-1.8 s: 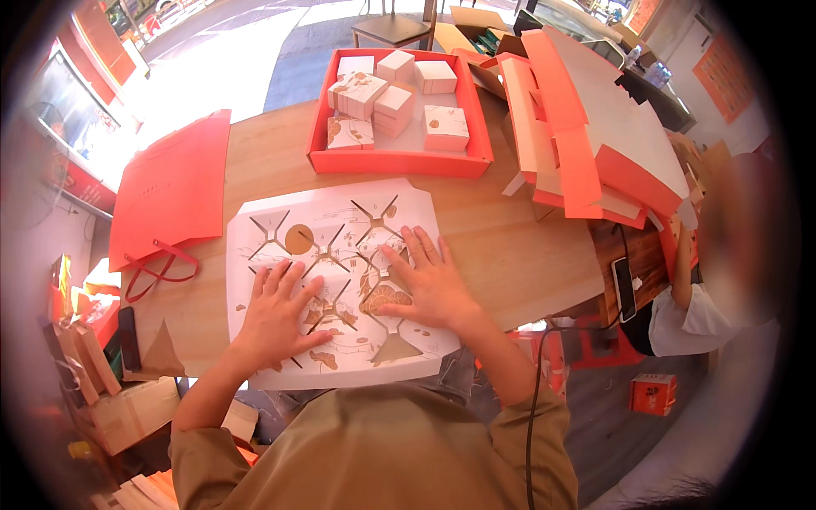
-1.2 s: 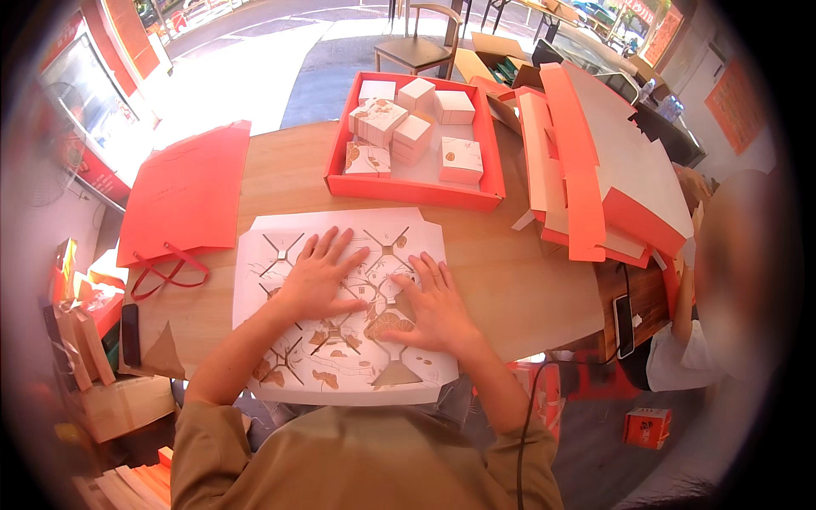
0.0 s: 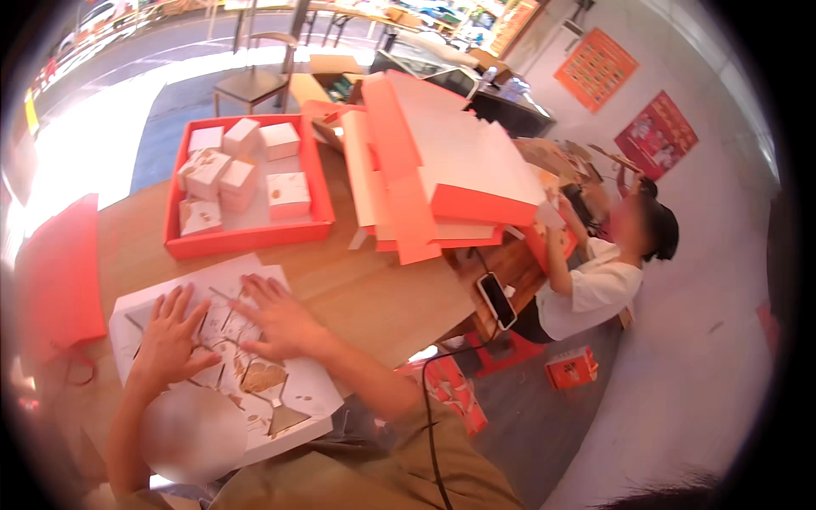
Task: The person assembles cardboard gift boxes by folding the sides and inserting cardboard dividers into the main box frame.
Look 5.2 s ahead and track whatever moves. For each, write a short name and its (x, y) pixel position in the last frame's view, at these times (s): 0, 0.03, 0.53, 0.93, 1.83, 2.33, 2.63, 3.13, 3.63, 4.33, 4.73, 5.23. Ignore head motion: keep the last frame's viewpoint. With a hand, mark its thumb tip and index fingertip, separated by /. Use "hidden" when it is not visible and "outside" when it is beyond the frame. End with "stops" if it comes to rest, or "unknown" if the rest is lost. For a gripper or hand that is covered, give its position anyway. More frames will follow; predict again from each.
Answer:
white die-cut cardboard divider insert: (224, 366) (218, 372) (227, 363) (224, 359) (221, 363) (223, 357) (221, 358) (224, 357) (226, 349) (225, 342) (222, 348) (221, 350)
left hand: (211, 358)/(194, 304) (201, 357)/(183, 303) (193, 366)/(174, 310) (200, 370)/(174, 310) stops
right hand: (246, 345)/(232, 300) (243, 347)/(229, 302) (242, 362)/(229, 298) (241, 368)/(228, 299) (241, 378)/(226, 313) (272, 418)/(254, 351) (265, 414)/(254, 352) (259, 399)/(252, 350) (261, 394)/(253, 353) (259, 405)/(245, 362) (259, 412)/(247, 362) unknown

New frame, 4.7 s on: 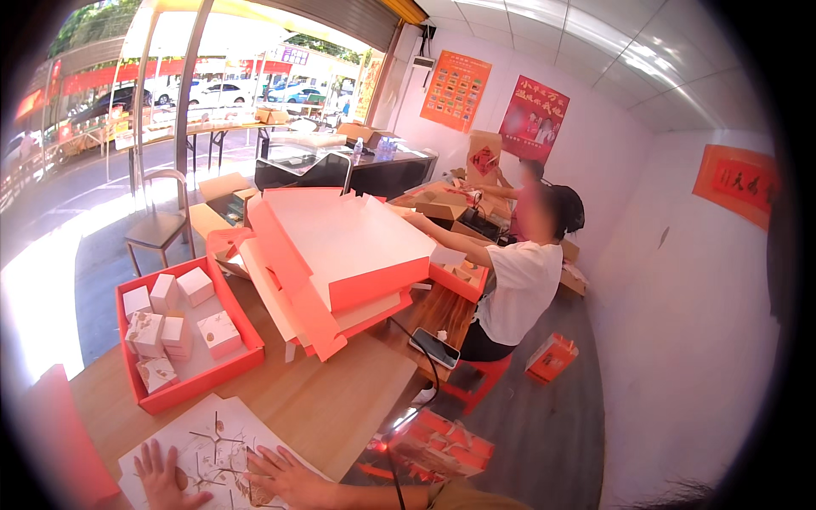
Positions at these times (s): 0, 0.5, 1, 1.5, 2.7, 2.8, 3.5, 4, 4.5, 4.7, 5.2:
white die-cut cardboard divider insert: (222, 476) (222, 478) (223, 478) (226, 481) (226, 480) (226, 480) (229, 473) (225, 475) (228, 476) (227, 478) (226, 497)
left hand: (209, 495)/(171, 449) (215, 498)/(169, 453) (190, 475)/(156, 436) (181, 467)/(150, 436) (194, 452)/(172, 421) (195, 453)/(173, 423) (197, 458)/(177, 428) (200, 457)/(177, 427) (202, 458)/(178, 428) (202, 458)/(178, 427) (213, 464)/(185, 431)

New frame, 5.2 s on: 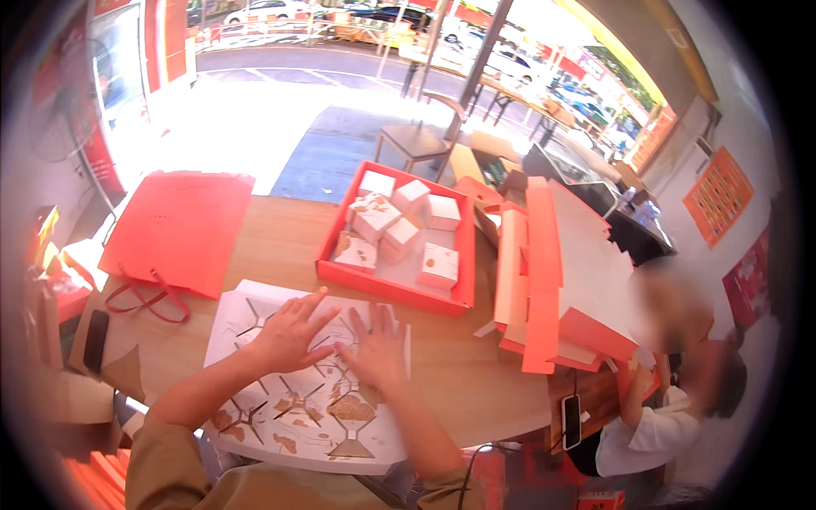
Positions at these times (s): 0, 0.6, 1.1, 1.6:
left hand: (328, 352)/(334, 311) (240, 453)/(229, 416) (224, 434)/(185, 402) (189, 360)/(206, 356)

